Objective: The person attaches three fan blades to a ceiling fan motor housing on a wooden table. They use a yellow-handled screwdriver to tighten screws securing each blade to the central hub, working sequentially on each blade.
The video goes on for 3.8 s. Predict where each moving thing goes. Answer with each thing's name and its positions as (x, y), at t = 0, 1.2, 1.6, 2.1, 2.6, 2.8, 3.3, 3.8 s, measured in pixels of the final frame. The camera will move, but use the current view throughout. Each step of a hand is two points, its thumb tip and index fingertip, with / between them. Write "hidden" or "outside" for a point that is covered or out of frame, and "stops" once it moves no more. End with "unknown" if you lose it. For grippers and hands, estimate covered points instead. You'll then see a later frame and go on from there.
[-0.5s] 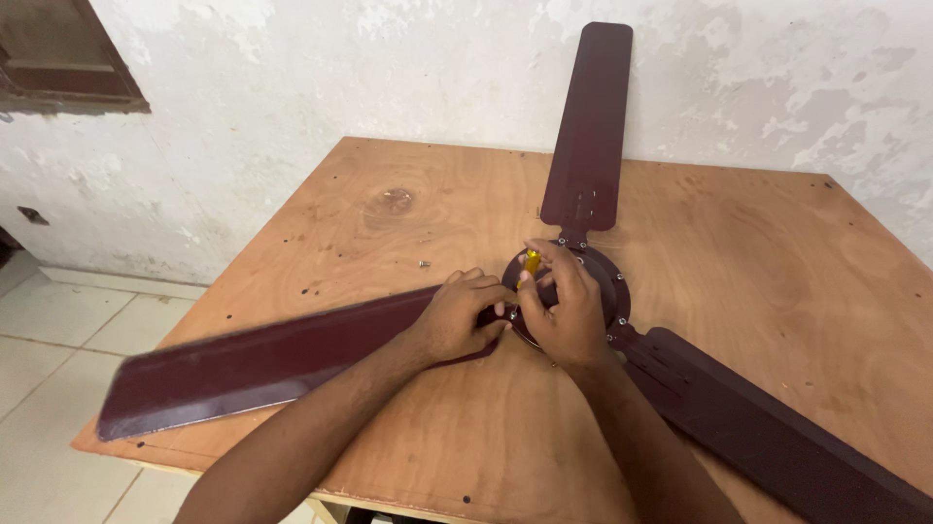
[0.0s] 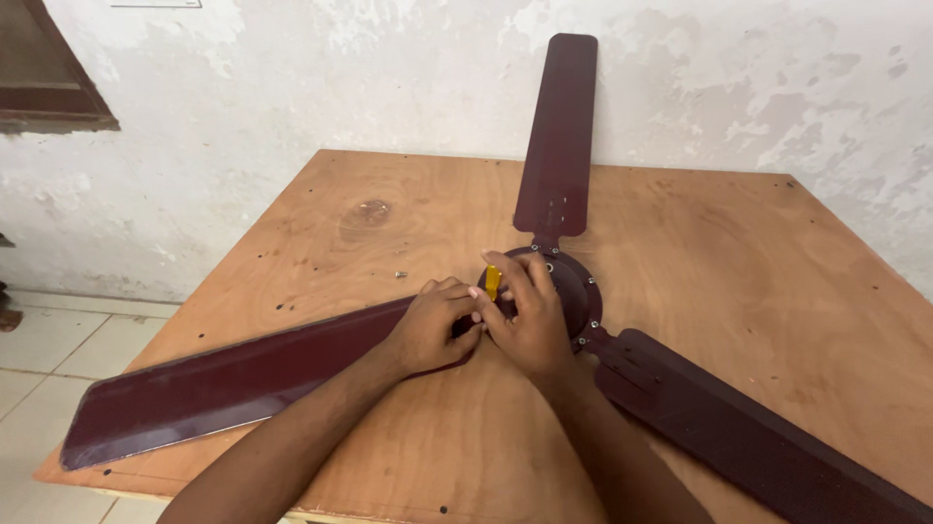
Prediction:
yellow-handled screwdriver: (493, 285) (528, 263) (502, 265) (508, 268) (512, 264) hidden hidden hidden
maroon fan blade: (262, 376) (272, 370) (266, 376) (264, 371) (225, 371) (199, 377) (214, 374) (214, 374)
left hand: (477, 333)/(481, 319) (494, 364)/(491, 342) (468, 301)/(475, 284) (491, 330)/(460, 285) (440, 293)/(411, 266) (413, 293)/(387, 269) (464, 337)/(463, 322) (512, 382)/(480, 345)
right hand: (480, 292)/(488, 253) (509, 292)/(499, 266) (487, 273)/(511, 219) (497, 279)/(514, 232) (498, 292)/(484, 253) (498, 323)/(494, 311) (550, 356)/(552, 358) (527, 328)/(523, 315)

